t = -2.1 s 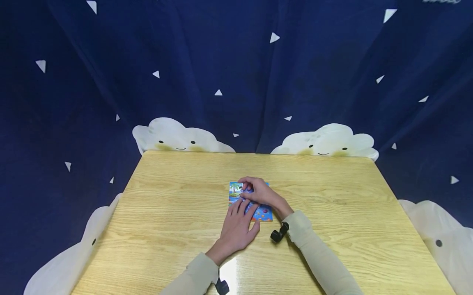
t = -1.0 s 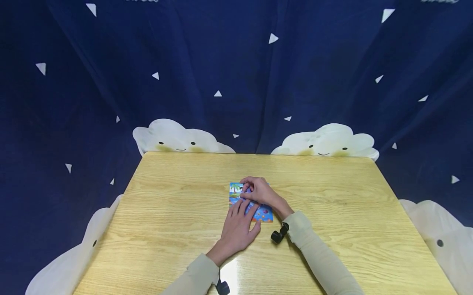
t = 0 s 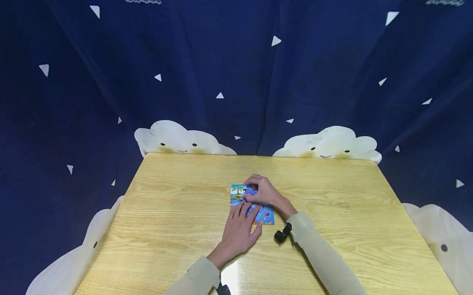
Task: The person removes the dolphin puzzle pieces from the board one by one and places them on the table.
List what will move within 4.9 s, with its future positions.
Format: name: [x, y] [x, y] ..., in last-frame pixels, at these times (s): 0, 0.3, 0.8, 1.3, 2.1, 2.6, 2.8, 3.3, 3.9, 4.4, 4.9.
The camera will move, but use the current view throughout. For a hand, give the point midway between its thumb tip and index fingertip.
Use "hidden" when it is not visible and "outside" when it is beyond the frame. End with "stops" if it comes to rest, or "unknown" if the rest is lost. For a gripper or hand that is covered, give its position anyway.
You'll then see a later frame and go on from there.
palm tree puzzle piece: [241, 189] [247, 190] [264, 185] [281, 182] [284, 178] stops
right hand: [245, 191] [251, 190] [268, 186] [285, 183] [289, 179] [289, 178] [288, 178] [278, 180] [257, 193] stops

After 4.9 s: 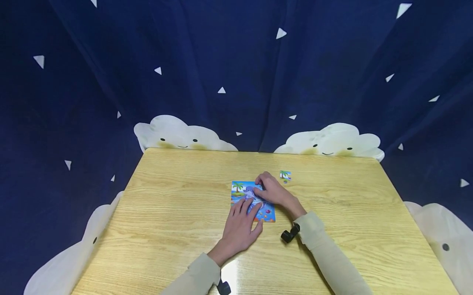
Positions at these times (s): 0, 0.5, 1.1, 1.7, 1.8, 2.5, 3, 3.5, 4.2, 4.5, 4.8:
dolphin head puzzle piece: [251, 187] [252, 187] [252, 187] [252, 187] [252, 187] [252, 188] [254, 189] [262, 187] [287, 180] [299, 177] [302, 177]
right hand: [257, 187] [257, 184] [257, 189] [255, 190] [255, 191] [256, 191] [258, 190] [267, 187] [291, 182] [302, 179] [306, 179]

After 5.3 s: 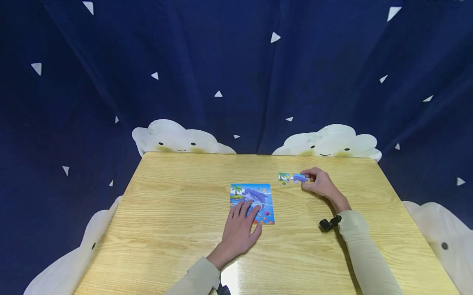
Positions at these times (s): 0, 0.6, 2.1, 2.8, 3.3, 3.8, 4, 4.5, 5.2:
right hand: [304, 179] [303, 179] [276, 193] [268, 193] stops

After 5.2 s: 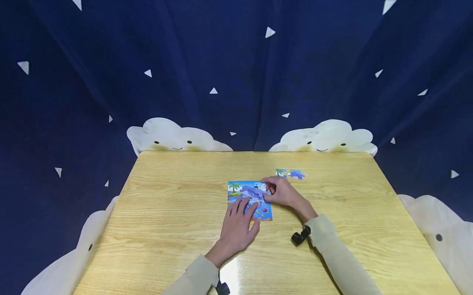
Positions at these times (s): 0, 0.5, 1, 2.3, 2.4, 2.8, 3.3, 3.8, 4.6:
sky and dolphin back corner puzzle piece: [262, 187] [274, 184] [298, 176] [312, 175] stops
right hand: [264, 189] [277, 185] [303, 178] [317, 176] [317, 176] [317, 175] [307, 182] [270, 192] [247, 196]

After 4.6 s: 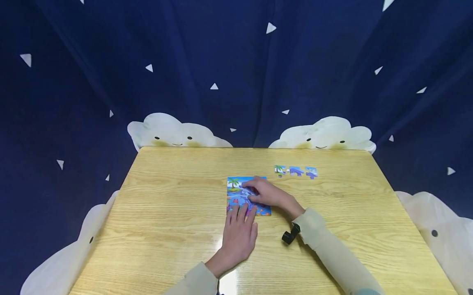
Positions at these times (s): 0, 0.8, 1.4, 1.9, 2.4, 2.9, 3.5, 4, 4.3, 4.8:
blue water puzzle piece with red fish: [234, 196] [234, 196] [235, 194] [236, 194] [236, 194] [237, 194] [248, 194] [264, 192] [275, 189] [281, 186]
right hand: [247, 192] [242, 195] [240, 196] [240, 196] [239, 195] [240, 195] [253, 194] [268, 191] [278, 189] [284, 187]

